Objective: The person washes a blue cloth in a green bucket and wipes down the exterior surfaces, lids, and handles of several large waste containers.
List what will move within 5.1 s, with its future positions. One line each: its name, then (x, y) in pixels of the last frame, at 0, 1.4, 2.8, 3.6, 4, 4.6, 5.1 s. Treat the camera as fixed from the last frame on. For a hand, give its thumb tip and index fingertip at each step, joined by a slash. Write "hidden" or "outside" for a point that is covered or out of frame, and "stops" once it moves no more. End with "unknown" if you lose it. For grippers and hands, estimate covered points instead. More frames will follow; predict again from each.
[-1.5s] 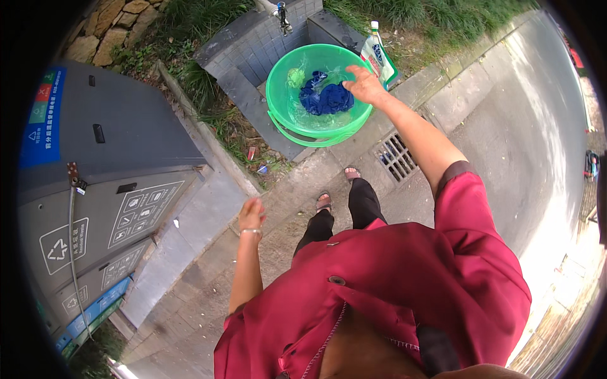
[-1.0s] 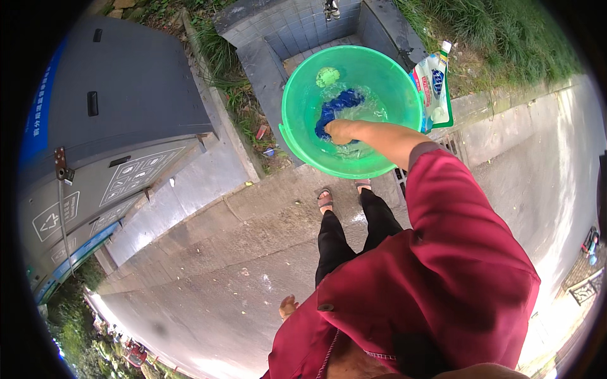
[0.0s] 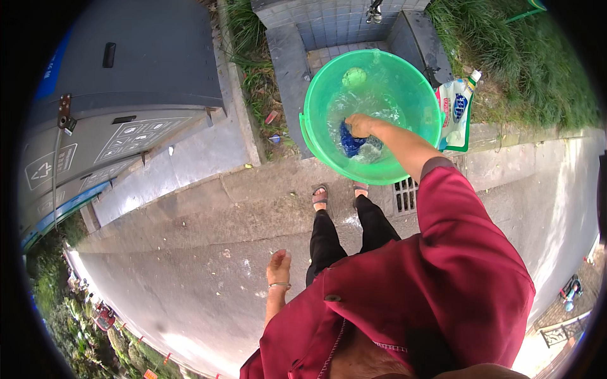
blue cloth: (352, 138) (363, 114) (375, 97) (393, 96) (391, 100) (397, 120) (418, 104)
left hand: (288, 254)/(284, 251) (349, 85)/(370, 87) (342, 65)/(378, 76) (397, 89)/(367, 78) (369, 61)/(391, 65) (400, 90)/(392, 83) (406, 91)/(390, 72)
right hand: (348, 134)/(344, 120) (365, 106)/(361, 93) (402, 84)/(397, 64) (408, 76)/(380, 79) (404, 96)/(377, 96) (383, 117)/(384, 112) (428, 86)/(414, 83)

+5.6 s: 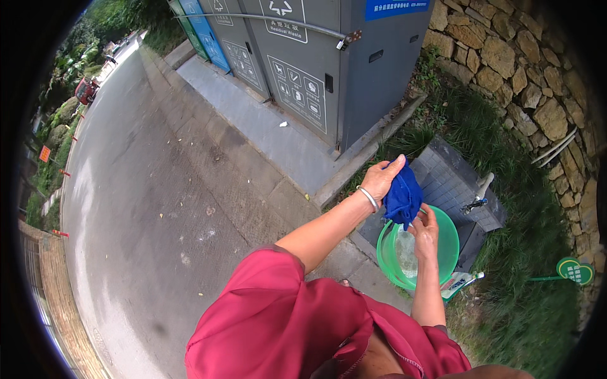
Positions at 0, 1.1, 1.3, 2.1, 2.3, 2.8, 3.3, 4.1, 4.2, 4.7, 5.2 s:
blue cloth: (403, 194) (237, 87) (264, 70) outside outside outside outside outside outside outside hidden
left hand: (404, 158)/(401, 166) (228, 77)/(236, 74) (254, 60)/(262, 57) (237, 68)/(238, 69) (247, 57)/(249, 58) outside outside outside stops
right hand: (415, 215)/(423, 204) (255, 88)/(269, 79) (271, 70)/(272, 71) outside outside outside outside outside outside outside unknown

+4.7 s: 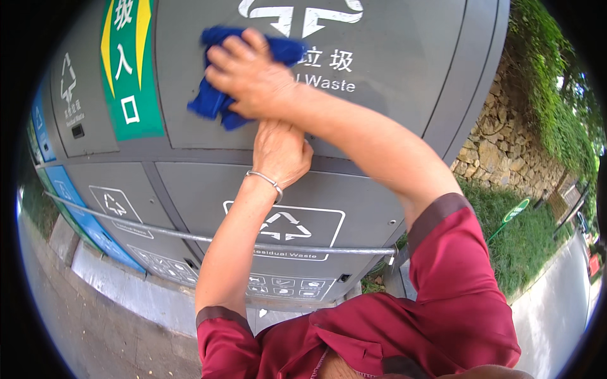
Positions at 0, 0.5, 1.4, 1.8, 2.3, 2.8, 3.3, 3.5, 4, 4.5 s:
blue cloth: (237, 74) (441, 54) (472, 38) (450, 57) (393, 178) (294, 267) (208, 193) (183, 185) (334, 209) (259, 230)
left hand: (296, 144)/(299, 119) (292, 140)/(297, 110) (297, 142)/(294, 114) (297, 142)/(294, 115) (294, 140)/(295, 110) (262, 257)/(285, 242) (217, 185)/(191, 184) (182, 173)/(164, 172) (346, 220)/(341, 206) (258, 221)/(241, 235)
right hand: (237, 90)/(218, 70) (430, 86)/(435, 53) (472, 45)/(483, 22) (447, 67)/(456, 39) (403, 189)/(390, 169) (310, 268)/(291, 244) (411, 146)/(424, 121) (416, 145)/(429, 122) (414, 144)/(429, 121) (408, 147)/(423, 122)

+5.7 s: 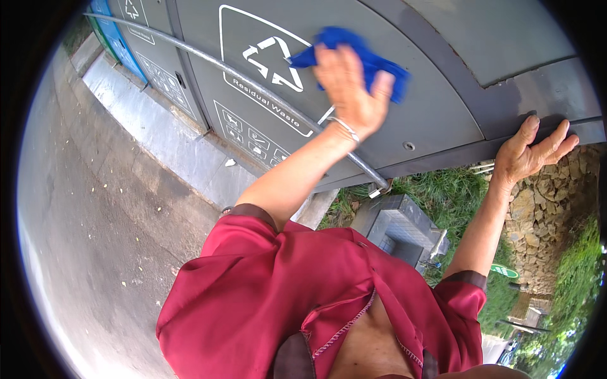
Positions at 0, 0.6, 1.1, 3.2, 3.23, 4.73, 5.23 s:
blue cloth: (353, 64) (400, 75) (426, 116) (264, 108) (277, 116) (293, 134) (329, 177)
left hand: (393, 86)/(350, 50) (424, 96)/(398, 48) (435, 142)/(436, 107) (280, 108)/(262, 104) (293, 118)/(272, 112) (288, 125)/(279, 132) (318, 170)/(318, 178)
right hand: (530, 113)/(564, 120) (525, 114)/(560, 120) (520, 107)/(556, 114) (538, 140)/(569, 144) (538, 140)/(569, 144) (545, 134)/(571, 133) (542, 129)/(571, 132)

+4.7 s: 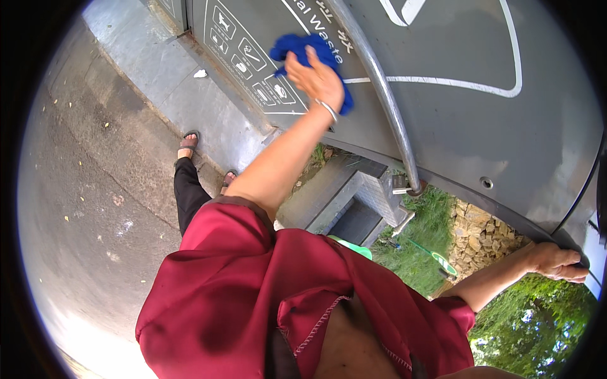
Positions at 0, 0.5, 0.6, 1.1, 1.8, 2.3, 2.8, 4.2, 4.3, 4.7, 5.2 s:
blue cloth: (311, 64) (327, 127) (330, 128) (332, 120) (418, 161) (415, 140) (343, 72) (267, 119) (254, 105) (256, 99) (208, 43)
left hand: (312, 49)/(290, 54) (317, 115)/(312, 122) (322, 122)/(326, 131) (335, 113)/(326, 115) (418, 178)/(421, 173) (404, 165)/(412, 161) (359, 82)/(348, 56) (258, 107)/(263, 106) (246, 89)/(252, 86) (253, 93)/(248, 96) (198, 32)/(202, 33)
right hand: (579, 253)/(589, 265) (581, 250)/(590, 265) (580, 252)/(589, 268) (579, 258)/(586, 274) (577, 249)/(587, 262) (577, 246)/(589, 261) (544, 247)/(549, 214) (379, 161)/(393, 151) (377, 160)/(392, 150) (374, 158)/(390, 150) (376, 162)/(389, 154)

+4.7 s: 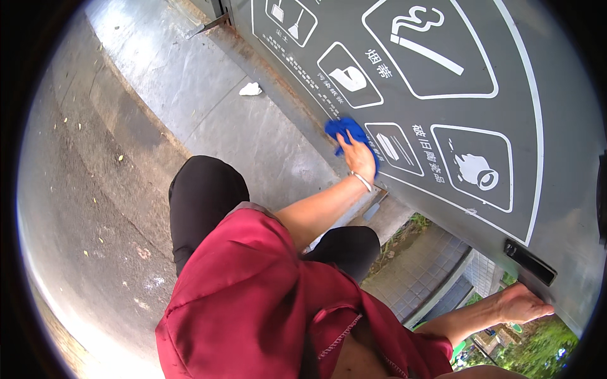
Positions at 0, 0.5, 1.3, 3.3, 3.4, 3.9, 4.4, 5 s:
blue cloth: (351, 140) (260, 41) (284, 83) (341, 162) (342, 164) (387, 237) (444, 235) (406, 210)
left hand: (347, 130)/(335, 132) (242, 23)/(249, 28) (276, 67)/(273, 72) (337, 172)/(342, 173) (337, 177)/(343, 176) (392, 237)/(404, 227) unknown
right hand: (558, 307)/(569, 286) (554, 307)/(564, 288) (553, 305)/(561, 284) (539, 283)/(557, 282) (538, 287)/(551, 281) (412, 243)/(406, 217) (448, 224)/(458, 243) (419, 215)/(421, 215)

